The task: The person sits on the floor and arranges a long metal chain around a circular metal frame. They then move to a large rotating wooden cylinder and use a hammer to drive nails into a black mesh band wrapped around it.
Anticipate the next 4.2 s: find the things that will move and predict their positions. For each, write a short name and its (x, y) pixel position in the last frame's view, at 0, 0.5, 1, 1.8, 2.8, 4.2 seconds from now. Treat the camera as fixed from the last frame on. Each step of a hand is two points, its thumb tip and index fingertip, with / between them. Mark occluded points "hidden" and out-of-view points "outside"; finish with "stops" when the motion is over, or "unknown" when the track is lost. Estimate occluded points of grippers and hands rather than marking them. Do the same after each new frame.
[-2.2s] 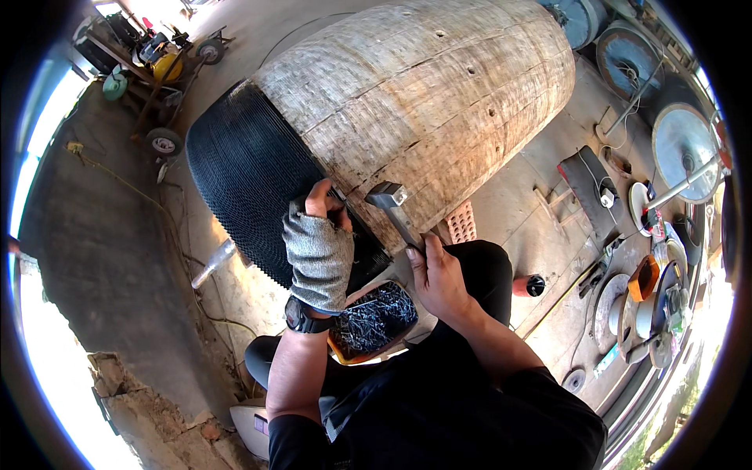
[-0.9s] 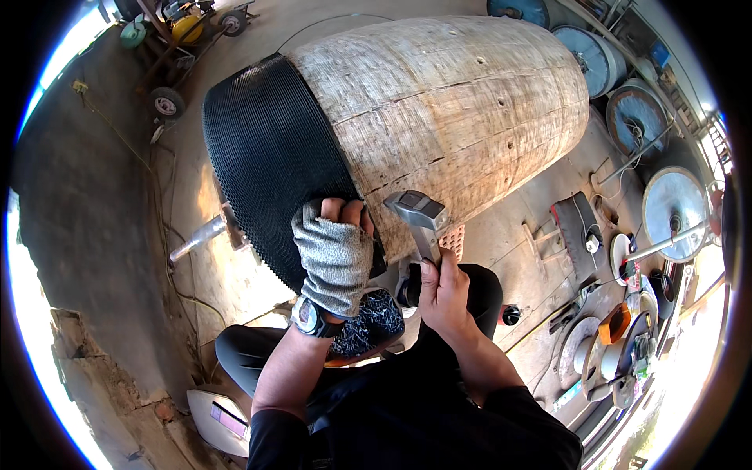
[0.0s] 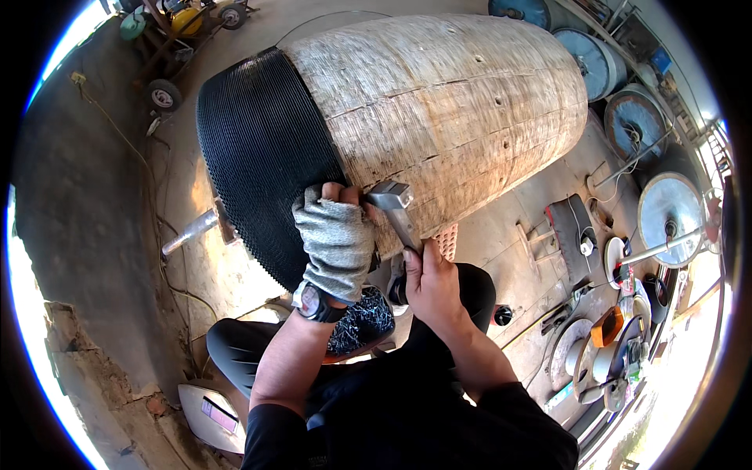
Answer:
steel hammer: (398, 216) (458, 252) (400, 219) (399, 209) (404, 195) (400, 226)
left hand: (364, 206)/(356, 188) (368, 341)/(352, 327) (367, 345)/(354, 328) (277, 190)/(283, 168) (264, 158)/(267, 143) (361, 214)/(339, 165)
right hand: (411, 258)/(421, 251) (422, 264)/(426, 252) (410, 256)/(416, 252) (411, 265)/(415, 249) (408, 239)/(415, 241) (410, 265)/(421, 260)

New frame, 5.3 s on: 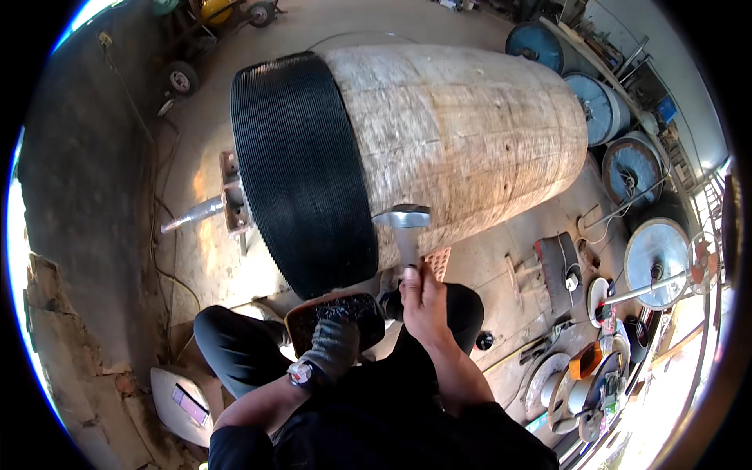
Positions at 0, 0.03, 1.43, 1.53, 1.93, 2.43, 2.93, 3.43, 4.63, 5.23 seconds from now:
steel hammer: (407, 235) (419, 237) (429, 242) (446, 247) (414, 226) (401, 230) (404, 219) (409, 218) (402, 220) (487, 279)
large wooden cylinder with black band: (407, 160) (407, 160) (402, 146) (404, 146) (406, 155) (417, 144) (399, 156) (403, 155) (402, 148) (403, 145)
left hand: (356, 327)/(347, 317) (356, 328)/(346, 319) (315, 190)/(318, 174) (315, 183)/(315, 170) (287, 161)/(306, 139) (353, 205)/(364, 170) (369, 196)/(360, 157) (367, 214)/(357, 164) (352, 319)/(349, 310) (303, 194)/(313, 167)
right hand: (411, 264)/(410, 266) (418, 269)/(414, 271) (419, 272)/(423, 271) (414, 263)/(421, 259) (409, 254)/(413, 248) (403, 265)/(410, 267) (407, 256)/(415, 251) (414, 260)/(421, 252) (403, 262)/(410, 259) (419, 262)/(423, 260)

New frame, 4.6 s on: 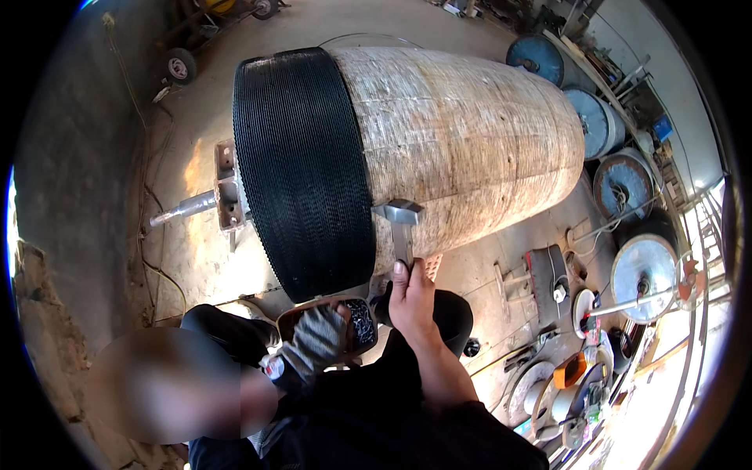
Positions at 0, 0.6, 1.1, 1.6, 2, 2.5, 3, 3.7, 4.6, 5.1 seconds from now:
steel hammer: (402, 231) (484, 294) (415, 226) (404, 239) (399, 238) (400, 239) (434, 247) (449, 253) (401, 232) (430, 236)
large wooden cylinder with black band: (407, 160) (408, 156) (410, 155) (426, 153) (425, 159) (417, 158) (409, 157) (409, 157) (406, 150) (405, 152)
left hand: (346, 326)/(344, 317) (306, 201)/(319, 175) (291, 191)/(305, 164) (334, 205)/(360, 173) (357, 221)/(368, 172) (365, 215)/(362, 168) (360, 335)/(354, 320) (354, 332)/(349, 328) (309, 187)/(314, 165) (306, 160)/(303, 150)
right hand: (402, 273)/(408, 270) (418, 275)/(422, 272) (410, 267)/(413, 266) (403, 275)/(411, 278) (402, 276)/(409, 277) (400, 276)/(413, 274) (421, 282)/(425, 275) (429, 289)/(423, 281) (411, 275)/(415, 273) (413, 271)/(419, 266)

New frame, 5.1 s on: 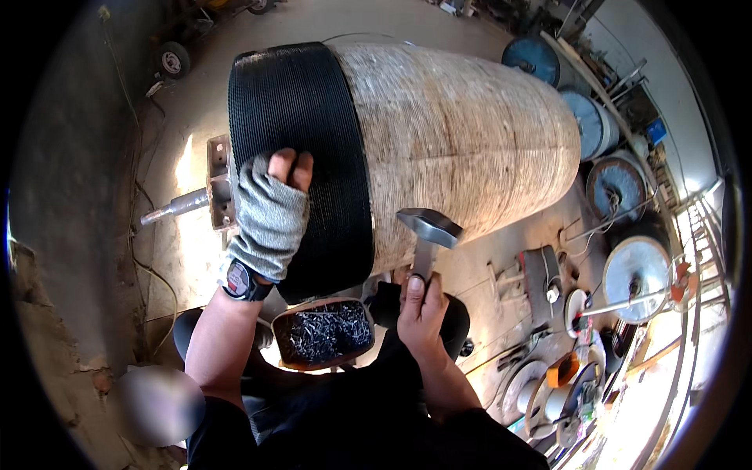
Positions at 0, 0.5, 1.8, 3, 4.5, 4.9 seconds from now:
steel hammer: (427, 243) (388, 242) (424, 270) (399, 251) (439, 274) (455, 299)
large wooden cylinder with black band: (402, 157) (413, 167) (420, 171) (405, 175) (406, 173) (412, 178)
left hand: (303, 168)/(300, 157) (302, 187)/(329, 159) (363, 293)/(363, 262) (344, 320)/(335, 327) (315, 212)/(324, 194) (308, 201)/(320, 181)
right hand: (410, 278)/(415, 272) (394, 274)/(380, 288) (405, 291)/(414, 287) (403, 288)/(408, 291) (410, 294)/(418, 282) (410, 290)/(423, 275)

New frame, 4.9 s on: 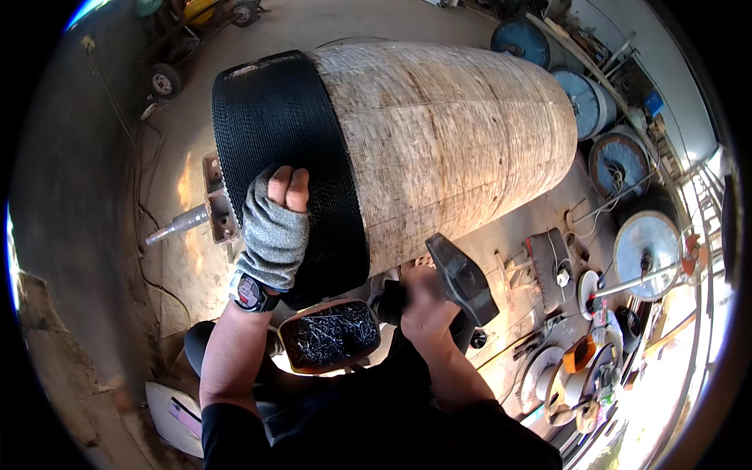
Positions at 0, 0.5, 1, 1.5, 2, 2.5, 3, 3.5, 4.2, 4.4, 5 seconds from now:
steel hammer: (456, 283) (393, 251) (389, 247) (387, 238) (445, 277) (384, 241) (425, 265) (392, 239) (392, 237) (484, 292) (431, 247)
large wooden cylinder with black band: (395, 157) (425, 172) (431, 180) (424, 176) (409, 165) (409, 165) (409, 165) (409, 165) (387, 163) (386, 152) (394, 144)
left hand: (293, 193)/(301, 171) (342, 235)/(353, 212) (358, 231)/(356, 194) (358, 230)/(343, 185) (358, 339)/(350, 330) (346, 323)/(334, 324) (355, 322)/(344, 325) (339, 289)/(341, 282) (298, 192)/(290, 182) (298, 181)/(285, 172) (291, 157)/(281, 149)
right hand: (407, 277)/(420, 260) (392, 287)/(406, 280) (392, 284)/(404, 276) (397, 278)/(407, 272) (422, 294)/(424, 279) (398, 275)/(409, 270) (402, 280)/(415, 271) (399, 275)/(408, 270) (398, 277)/(409, 273) (426, 283)/(428, 273) (419, 271)/(417, 265)

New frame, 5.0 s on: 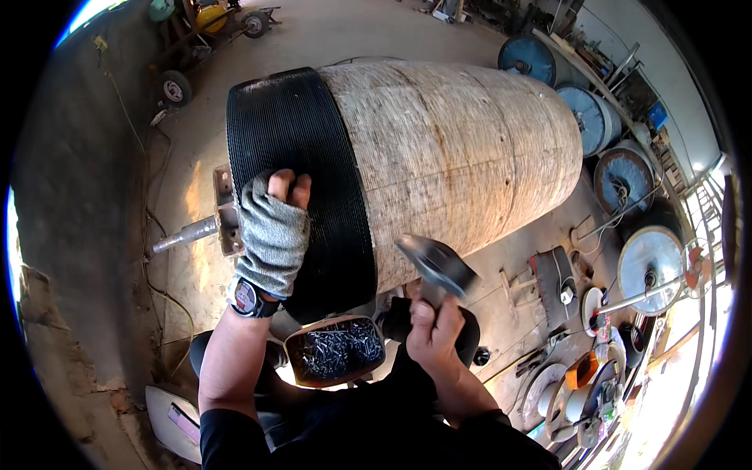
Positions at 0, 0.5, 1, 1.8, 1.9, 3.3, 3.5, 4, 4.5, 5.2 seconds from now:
steel hammer: (436, 275) (391, 264) (394, 262) (396, 267) (407, 272) (408, 257) (436, 262) (407, 250) (449, 284) (412, 272)
large wooden cylinder with black band: (403, 176) (426, 179) (425, 182) (401, 181) stops
left hand: (302, 185)/(293, 178) (348, 249)/(375, 216) (361, 246)/(363, 200) (365, 349)/(361, 336) (364, 356)/(358, 346) (360, 342)/(352, 346) (355, 341)/(344, 347) (359, 342)/(348, 350) (357, 347)/(347, 350) (341, 332)/(340, 324)
right hand: (424, 298)/(422, 291) (394, 299)/(406, 301) (397, 298)/(408, 296) (401, 299)/(411, 294) (406, 303)/(414, 295) (410, 307)/(409, 292) (411, 307)/(413, 291) (410, 296)/(410, 279) (412, 297)/(420, 292) (405, 305)/(413, 297)

